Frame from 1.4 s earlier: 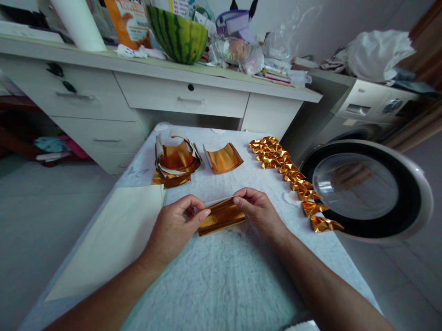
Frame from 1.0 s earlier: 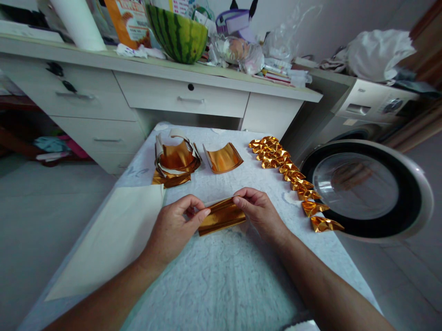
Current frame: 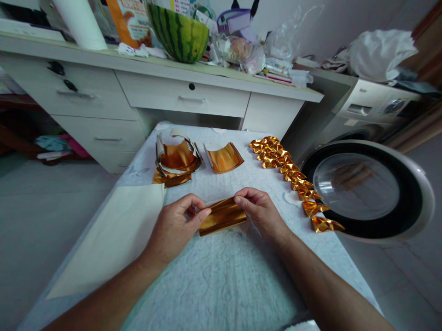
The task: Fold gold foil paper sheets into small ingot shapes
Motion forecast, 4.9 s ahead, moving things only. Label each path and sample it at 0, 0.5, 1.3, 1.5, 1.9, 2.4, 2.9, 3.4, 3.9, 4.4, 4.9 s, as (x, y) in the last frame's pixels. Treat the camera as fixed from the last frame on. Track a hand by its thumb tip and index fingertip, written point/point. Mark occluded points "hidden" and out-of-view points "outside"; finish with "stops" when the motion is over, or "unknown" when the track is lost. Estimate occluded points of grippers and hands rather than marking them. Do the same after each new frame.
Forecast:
left hand: (208, 209)/(203, 212) (208, 209)/(204, 212) (207, 208)/(209, 212) (207, 208)/(207, 217) (204, 212)/(202, 220) (204, 211)/(213, 203) (212, 219)/(222, 217) (214, 220)/(222, 217) (215, 219)/(220, 219) (214, 222)/(218, 225) (213, 227)/(218, 224)
right hand: (234, 198)/(236, 202) (234, 197)/(236, 202) (231, 199)/(234, 204) (231, 202)/(230, 207) (228, 204)/(228, 209) (229, 204)/(231, 208) (230, 203)/(231, 206) (228, 205)/(225, 209) (222, 216)/(225, 208) (216, 219)/(225, 210) (213, 220)/(225, 211)

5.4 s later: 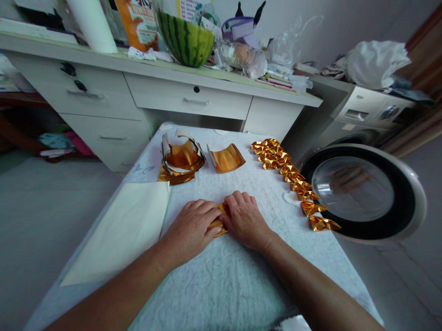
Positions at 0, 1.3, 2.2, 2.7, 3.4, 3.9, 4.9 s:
gold foil paper sheet: (220, 220) (223, 218) (224, 220) (219, 222) (220, 208) (221, 196) (218, 197)
left hand: (220, 227)/(222, 221) (216, 236)/(223, 209) (211, 243)/(224, 215) (211, 238)/(222, 224) (214, 215)/(215, 219) (216, 216)/(219, 198) (208, 209)/(214, 208)
right hand: (221, 215)/(226, 208) (222, 231)/(229, 198) (244, 218)/(239, 188) (225, 241)/(222, 220) (230, 212)/(228, 215) (239, 201)/(232, 202) (236, 207)/(225, 200)

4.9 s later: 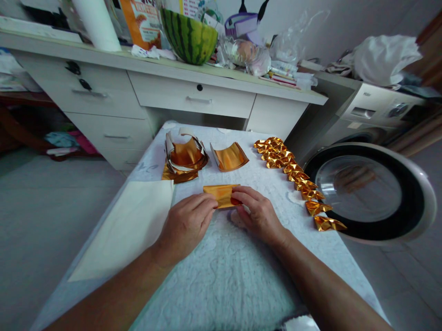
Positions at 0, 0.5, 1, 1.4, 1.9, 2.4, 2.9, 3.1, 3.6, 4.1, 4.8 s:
gold foil paper sheet: (222, 196) (221, 208) stops
left hand: (212, 208)/(218, 207) (215, 218)/(214, 224) (214, 215)/(213, 222) (214, 212)/(212, 219) (212, 210)/(208, 217) (211, 211)/(206, 217) stops
right hand: (240, 206)/(229, 198) (233, 218)/(230, 218) (235, 214)/(236, 218) (234, 210)/(238, 215) (236, 211)/(239, 215) (236, 211)/(240, 215) (236, 212)/(240, 215) (236, 212)/(241, 213) (239, 210)/(241, 213) (239, 210)/(239, 203) (238, 210)/(239, 211)

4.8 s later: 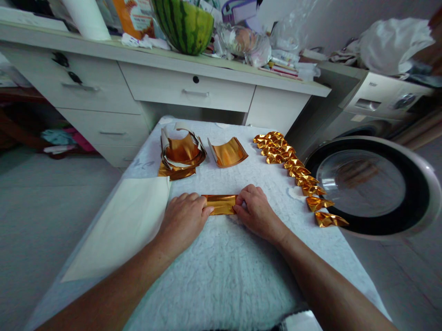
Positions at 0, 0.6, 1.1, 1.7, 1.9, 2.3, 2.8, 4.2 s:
left hand: (210, 207)/(204, 211) (210, 207)/(203, 210) (210, 207)/(204, 209) (210, 206)/(204, 209) (211, 207)/(204, 210) (211, 206)/(203, 210) (204, 203)/(196, 205) (204, 207)/(203, 208)
right hand: (237, 207)/(238, 208) (237, 206)/(238, 202) (234, 209)/(228, 202) (237, 206)/(231, 206) (237, 205)/(231, 207) (229, 207)/(228, 212) (224, 221)/(210, 210) (256, 226)/(240, 216)

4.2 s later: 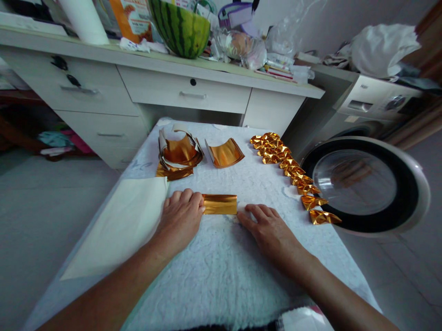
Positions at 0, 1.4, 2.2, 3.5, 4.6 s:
left hand: (201, 207)/(200, 208) (202, 212)/(201, 211) (215, 214)/(215, 215) (215, 208)/(211, 210) (210, 206)/(207, 208)
right hand: (252, 225)/(237, 215) (234, 213)/(233, 216) (235, 215)/(233, 219) (238, 210)/(237, 202) (225, 223)/(215, 211)

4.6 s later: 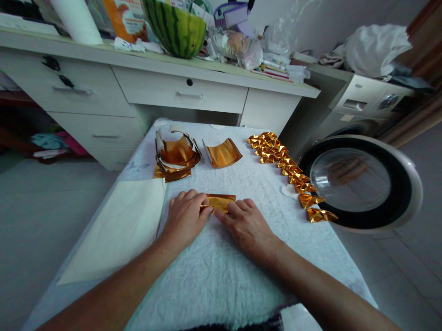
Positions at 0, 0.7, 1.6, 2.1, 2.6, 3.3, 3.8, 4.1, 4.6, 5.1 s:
gold foil paper sheet: (219, 202) (219, 203) (219, 204) (214, 203) (211, 203) (216, 207) (219, 190) (219, 188) (217, 187) (221, 187)
left hand: (208, 206)/(206, 208) (200, 207)/(206, 208) (201, 208)/(205, 210) (201, 207)/(205, 209) (195, 203)/(200, 202) (205, 208)/(202, 207) (206, 204)/(209, 206) (214, 209)/(216, 198) (210, 208)/(207, 198) (211, 209)/(217, 194)
right hand: (224, 223)/(214, 211) (223, 227)/(213, 212) (246, 227)/(234, 217) (220, 213)/(216, 215) (224, 212)/(218, 215) (230, 211)/(231, 206) (230, 198)/(231, 203) (224, 203)/(227, 210) (217, 207)/(219, 212) (216, 209)/(217, 212)

